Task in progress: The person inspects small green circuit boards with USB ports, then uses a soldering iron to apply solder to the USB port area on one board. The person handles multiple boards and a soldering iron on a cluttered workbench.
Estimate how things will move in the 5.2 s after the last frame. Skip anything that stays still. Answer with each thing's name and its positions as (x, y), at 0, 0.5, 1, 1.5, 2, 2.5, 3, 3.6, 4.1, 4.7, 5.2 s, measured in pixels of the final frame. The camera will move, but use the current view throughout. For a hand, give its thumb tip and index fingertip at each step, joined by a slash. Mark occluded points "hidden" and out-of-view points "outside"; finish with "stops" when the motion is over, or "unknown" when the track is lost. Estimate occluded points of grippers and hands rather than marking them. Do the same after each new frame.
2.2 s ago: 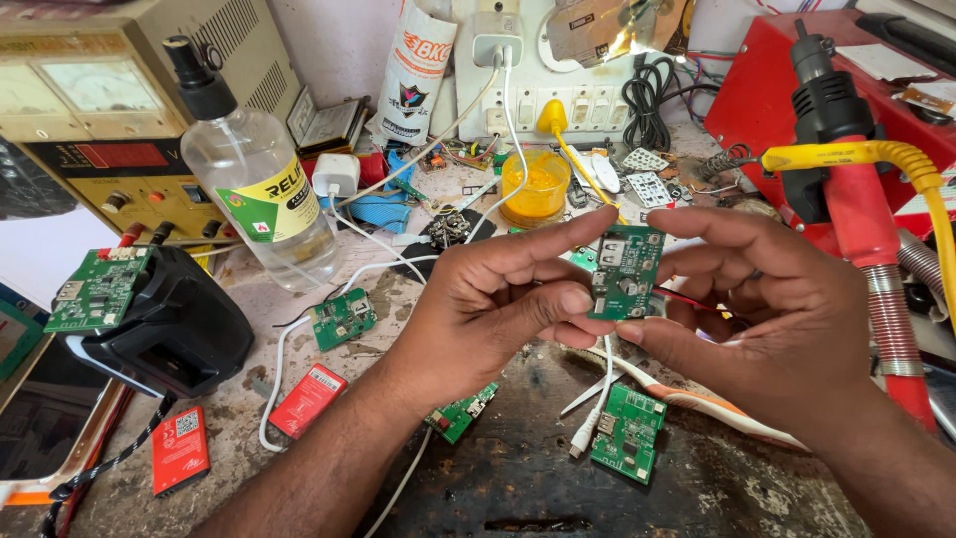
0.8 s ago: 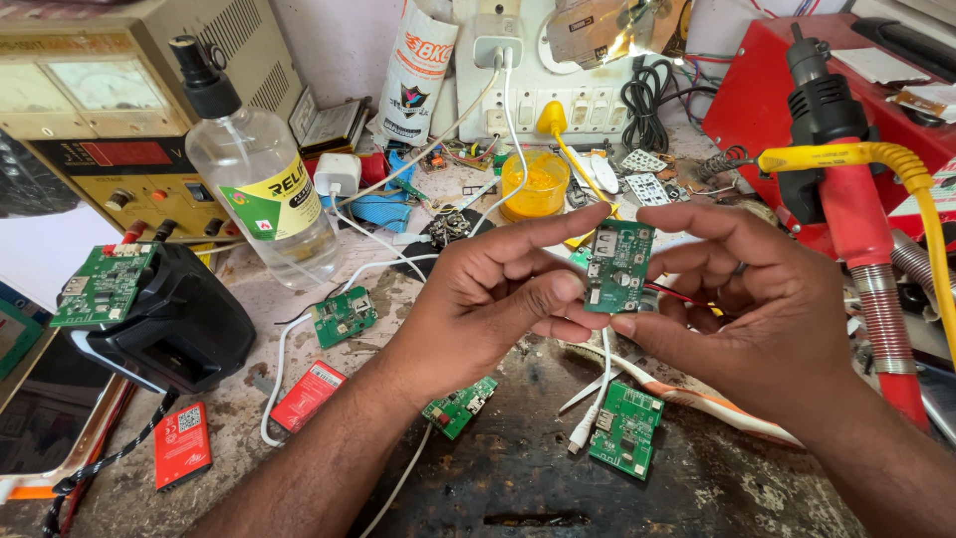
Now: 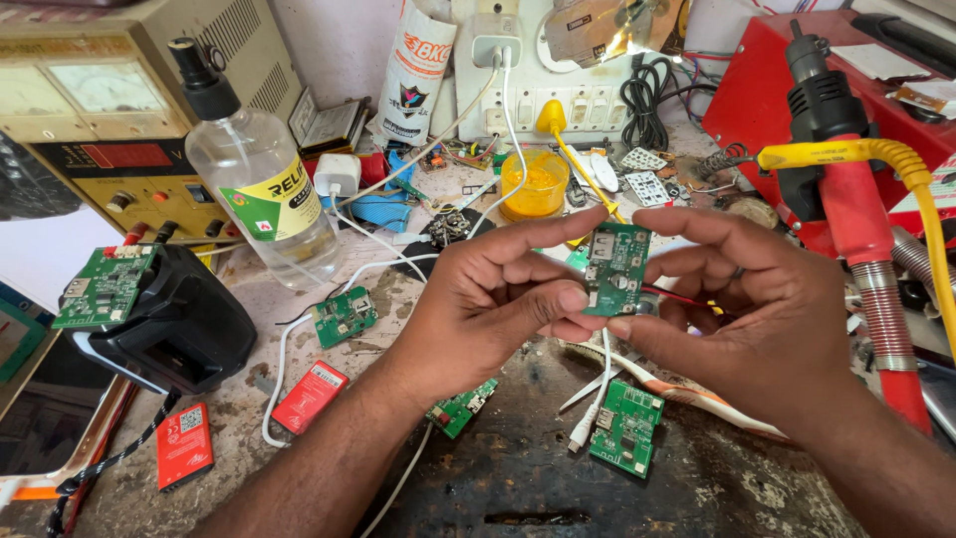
green circuit board with USB port and buttons: (615, 271) (614, 272) (607, 271) (590, 259) (581, 283) (434, 181) (368, 289) (385, 287) stops
small green circuit board with card slot: hidden hidden hidden hidden hidden (529, 250) (529, 250) (549, 253) hidden hidden (357, 331)
large green circuit board with USB port: hidden hidden hidden hidden (606, 274) (606, 274) (606, 274) (606, 274) (606, 274) (606, 274) (634, 274)
purple battery with wire connector: hidden hidden hidden (674, 356) (692, 348) (710, 341) (729, 333) (770, 322) (778, 319) (788, 329) (788, 322)
left hand: (572, 298)/(591, 219) (572, 297)/(593, 222) (591, 349)/(593, 203) (581, 321)/(581, 208) (609, 345)/(601, 233) (486, 245)/(458, 162) (378, 326)/(377, 266) (553, 254)/(544, 244) (548, 253)/(541, 231) (430, 271)/(423, 259) (607, 280)/(639, 265)
right hand: (633, 331)/(649, 226) (627, 332)/(645, 227) (621, 329)/(638, 225) (632, 303)/(623, 263) (618, 313)/(621, 290) (690, 252)/(696, 243) (681, 252)/(684, 242) (723, 228)/(724, 217) (734, 222)/(736, 212) stops

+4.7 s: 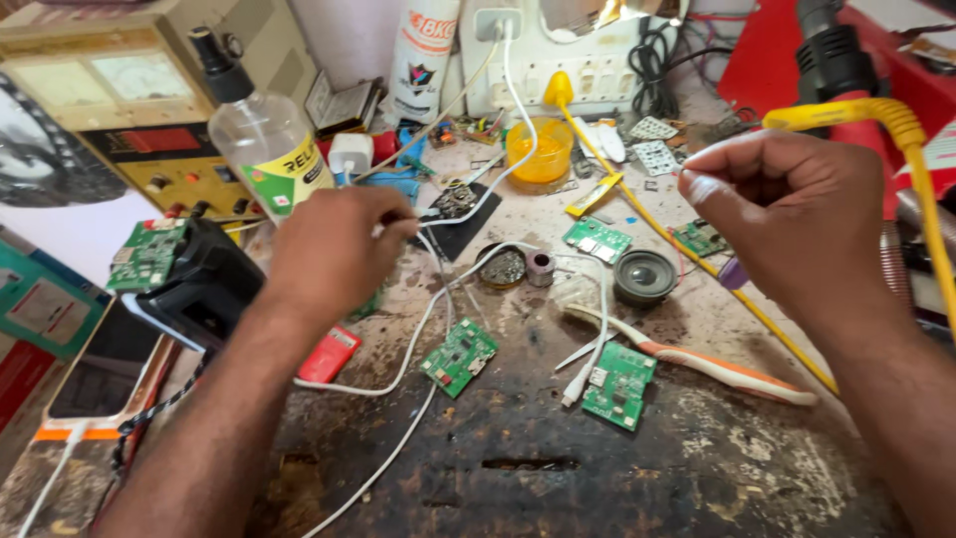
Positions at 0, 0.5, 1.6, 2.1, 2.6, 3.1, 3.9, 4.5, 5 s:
large green circuit board with USB port: (597, 239) (617, 236) (607, 206) stops
purple battery with wire connector: (732, 273) (736, 269) (676, 267) (676, 271) stops
left hand: (413, 231)/(408, 220) (588, 241)/(619, 227) (561, 231)/(599, 161) (562, 227)/(596, 159) (561, 225)/(594, 158) (560, 236)/(596, 156) (548, 259)/(593, 153) (544, 256)/(590, 144) (572, 264)/(601, 158)
right hand: (690, 178)/(693, 171) (692, 177)/(694, 168) (656, 183)/(663, 167) (666, 189)/(670, 171) (675, 180)/(677, 165) stops

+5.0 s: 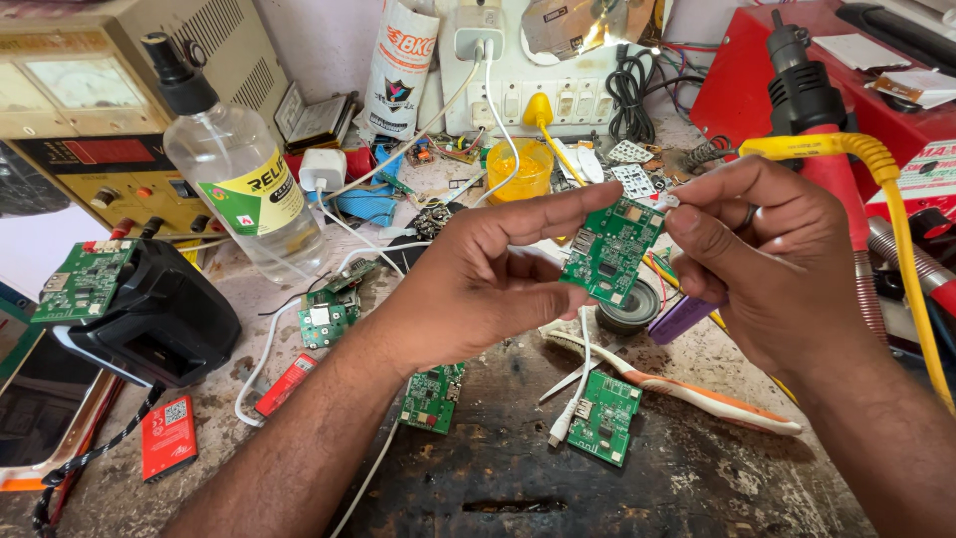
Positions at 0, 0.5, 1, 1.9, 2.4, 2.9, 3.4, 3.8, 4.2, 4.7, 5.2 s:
large green circuit board with USB port: (611, 251) (605, 247) (583, 217) (583, 235) (418, 245) (329, 326) stops
small square green circuit board with USB port: (668, 264) (668, 264) (668, 264) (668, 264) (668, 264) (668, 264) (689, 227) (703, 201) (580, 271) (574, 271) (581, 271)
purple battery with wire connector: (681, 318) (679, 317) (679, 328) (677, 332) (688, 325) (708, 313) (760, 289) (768, 293) (698, 333) (654, 332) (659, 323)
left hand: (578, 306)/(607, 193) (581, 301)/(608, 192) (547, 218)/(569, 242) (554, 233)/(577, 230) (407, 207)/(407, 198) (355, 246)/(337, 239) (701, 260)/(661, 229) (706, 227)/(695, 187) (569, 293)/(565, 232) (535, 304)/(561, 227) (569, 326)/(568, 219)
right hand: (684, 218)/(688, 200) (678, 219)/(680, 204) (658, 224)/(655, 215) (651, 234)/(651, 226) (666, 215)/(664, 209) (690, 201)/(693, 192) (734, 171)/(740, 161) (744, 174)/(753, 168) (659, 239)/(655, 227) (623, 257)/(622, 243) (634, 252)/(637, 233)

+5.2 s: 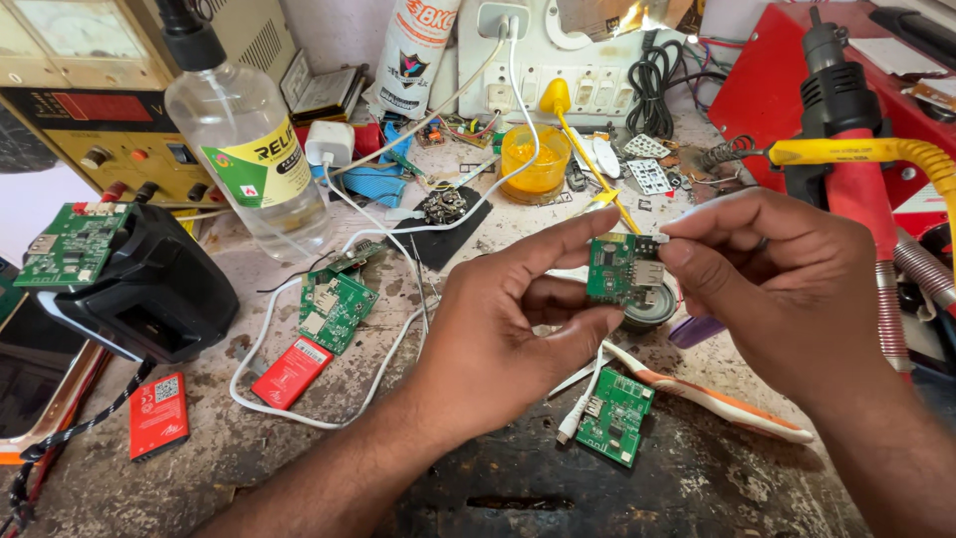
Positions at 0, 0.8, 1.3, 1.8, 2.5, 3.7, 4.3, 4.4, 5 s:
small square green circuit board with USB port: (624, 271) (623, 277) (623, 277) (615, 279) (632, 282) (611, 288) (637, 294) (637, 296) (636, 302)
purple battery with wire connector: (696, 329) (690, 327) (690, 323) (686, 329) (696, 336) (684, 361) stops
left hand: (605, 328)/(610, 214) (600, 323)/(611, 217) (605, 323)/(614, 215) (596, 320)/(606, 211) (610, 325)/(610, 221) (596, 293)/(607, 251) (602, 304)/(622, 253) (602, 305)/(622, 254) (600, 313)/(616, 267)
right hand: (674, 253)/(678, 233) (675, 262)/(683, 240) (676, 263)/(686, 241) (665, 271)/(671, 250) (670, 265)/(674, 244) (664, 263)/(659, 249) (687, 255)/(682, 240) (686, 255)/(681, 239) (685, 263)/(680, 247)

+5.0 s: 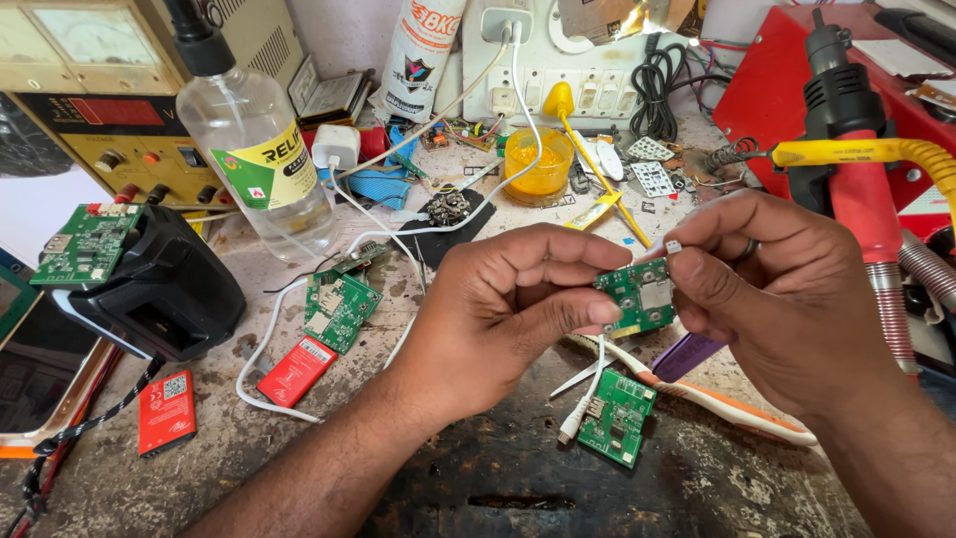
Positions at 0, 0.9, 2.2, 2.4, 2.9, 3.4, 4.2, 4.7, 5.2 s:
small square green circuit board with USB port: (636, 297) (643, 294) (596, 269) (596, 271) (592, 276) (594, 280) (591, 277) (592, 281) (593, 294)
purple battery with wire connector: (686, 356) (690, 347) (682, 326) stops
left hand: (601, 308)/(617, 264) (610, 306)/(630, 258) (629, 328)/(590, 209) (631, 328)/(592, 212) (622, 330)/(602, 227) (623, 332)/(602, 237) (621, 324)/(597, 230) (620, 326)/(603, 237) (621, 337)/(612, 249)
right hand: (687, 260)/(682, 244) (683, 260)/(682, 242) (679, 275)/(702, 248) (678, 279)/(702, 245) (672, 282)/(692, 241) (669, 281)/(699, 248) (667, 277)/(703, 227) (667, 277)/(710, 252) (665, 296)/(706, 271)

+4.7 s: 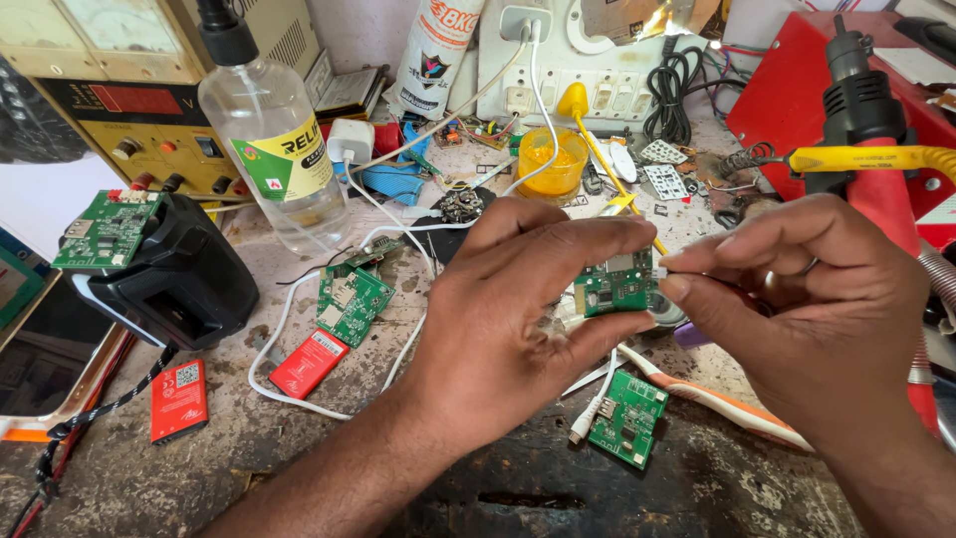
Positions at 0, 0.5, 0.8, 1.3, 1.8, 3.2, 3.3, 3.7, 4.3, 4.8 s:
small square green circuit board with USB port: (615, 284) (616, 297) (615, 280) (616, 271) (623, 253) (600, 292) stops
purple battery with wire connector: (692, 336) (698, 339) (701, 340) (703, 344) (707, 371) (695, 385) stops
left hand: (641, 329)/(630, 239) (642, 340)/(637, 252) (647, 336)/(632, 217) (622, 305)/(609, 215) (602, 283)/(616, 255) (596, 291)/(607, 283) (595, 293)/(606, 284) unknown
right hand: (686, 281)/(732, 258) (684, 301)/(728, 277) (684, 293)/(703, 272) (679, 293)/(677, 263) (677, 268)/(666, 247) (657, 302)/(641, 274) (658, 301)/(642, 273) stops

